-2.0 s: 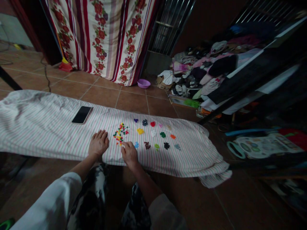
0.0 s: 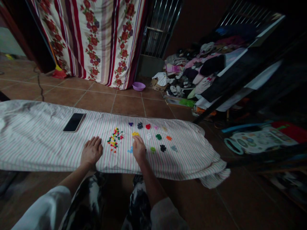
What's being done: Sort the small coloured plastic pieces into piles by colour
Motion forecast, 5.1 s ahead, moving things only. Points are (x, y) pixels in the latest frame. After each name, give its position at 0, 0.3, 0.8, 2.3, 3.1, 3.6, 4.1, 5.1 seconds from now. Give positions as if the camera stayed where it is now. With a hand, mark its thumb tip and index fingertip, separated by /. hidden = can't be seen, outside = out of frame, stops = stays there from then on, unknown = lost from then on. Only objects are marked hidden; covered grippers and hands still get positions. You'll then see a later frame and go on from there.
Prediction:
small yellow plastic piece: (134, 137) (140, 134) (138, 133) hidden hidden hidden hidden hidden
left hand: (100, 145)/(101, 140) (100, 145)/(101, 140) (101, 145)/(101, 140) (123, 138)/(126, 138) (119, 143)/(123, 137) (115, 135)/(117, 132) (111, 137)/(111, 134) (114, 140)/(116, 138)
right hand: (136, 142)/(131, 137) (143, 137)/(138, 133) (140, 137)/(135, 133) (126, 138)/(126, 135) (120, 138)/(120, 133) (120, 136)/(120, 132) (124, 135)/(122, 131) (124, 141)/(121, 135)

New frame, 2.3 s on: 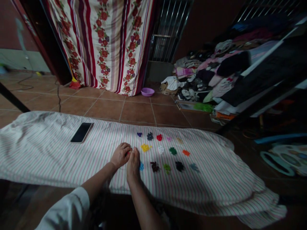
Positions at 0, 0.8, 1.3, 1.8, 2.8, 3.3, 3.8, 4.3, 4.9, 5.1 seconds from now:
left hand: (131, 152)/(133, 152) (126, 157)/(130, 150) (122, 148)/(124, 144) (117, 150)/(117, 146) (120, 154)/(123, 151) (120, 159)/(121, 154) (122, 155)/(124, 151) (119, 146)/(120, 146) (114, 152)/(118, 146) (110, 153)/(114, 148)
right hand: (134, 152)/(133, 147) (126, 152)/(128, 146) (127, 149)/(127, 144) (132, 149)/(129, 144) (131, 156)/(128, 148) (123, 164)/(120, 157) (130, 163)/(128, 155) (129, 159)/(127, 149) (129, 158)/(126, 149) (130, 160)/(126, 153)

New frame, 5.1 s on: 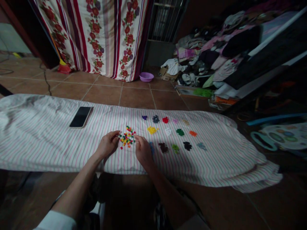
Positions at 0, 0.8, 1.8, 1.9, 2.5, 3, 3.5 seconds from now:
left hand: (116, 137)/(119, 132) (124, 141)/(126, 138) (120, 139)/(126, 137) (120, 137)/(125, 134) (122, 140)/(128, 135) (122, 141)/(126, 139) (122, 140)/(126, 139)

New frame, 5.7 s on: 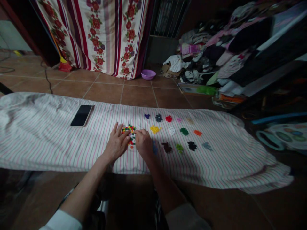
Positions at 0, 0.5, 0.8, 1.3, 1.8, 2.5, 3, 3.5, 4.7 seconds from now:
small pink plastic piece: hidden hidden (133, 132) (136, 131) (160, 130) (195, 136) (203, 141) (201, 125) (182, 122)
right hand: (137, 134)/(133, 133) (135, 131)/(134, 132) (135, 131)/(134, 133) (138, 132)/(137, 133) (162, 132)/(162, 132) (195, 135)/(197, 136) (205, 140)/(206, 141) (201, 125)/(200, 125) (185, 123)/(182, 121)

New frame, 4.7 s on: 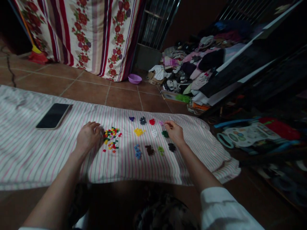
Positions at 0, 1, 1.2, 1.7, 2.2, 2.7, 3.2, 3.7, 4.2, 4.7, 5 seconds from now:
small green plastic piece: hidden (117, 146) (121, 145) (149, 134) (171, 130) (168, 130) (168, 130) hidden hidden hidden hidden
right hand: (166, 125)/(164, 124) (120, 148)/(117, 149) (125, 148)/(120, 148) (152, 137)/(147, 135) (174, 132)/(170, 130) (171, 132)/(166, 131) (171, 133)/(167, 131) (158, 128)/(154, 125) (123, 140)/(119, 139) stops

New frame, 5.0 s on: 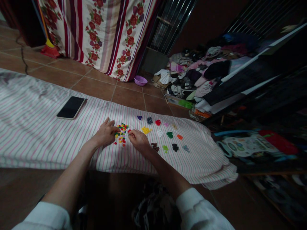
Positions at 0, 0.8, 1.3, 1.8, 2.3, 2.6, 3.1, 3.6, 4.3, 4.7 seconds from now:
small green plastic piece: (129, 134) (164, 133) (173, 133) (173, 133) hidden hidden hidden hidden hidden hidden
left hand: (113, 133)/(120, 132) (117, 133)/(118, 135) (118, 132)/(118, 135) (118, 131)/(119, 134) (117, 131)/(119, 132) (117, 131)/(119, 133) (118, 133)/(119, 137) (116, 134)/(119, 139) (117, 134)/(121, 136) (117, 134)/(120, 135)
right hand: (131, 136)/(128, 136) (167, 134)/(164, 132) (176, 135)/(174, 133) (175, 135)/(172, 133) (170, 131)/(168, 130) (161, 129)/(157, 127) (138, 128)/(133, 126) (130, 127)/(127, 125) (129, 127)/(127, 126) (131, 127)/(130, 125)

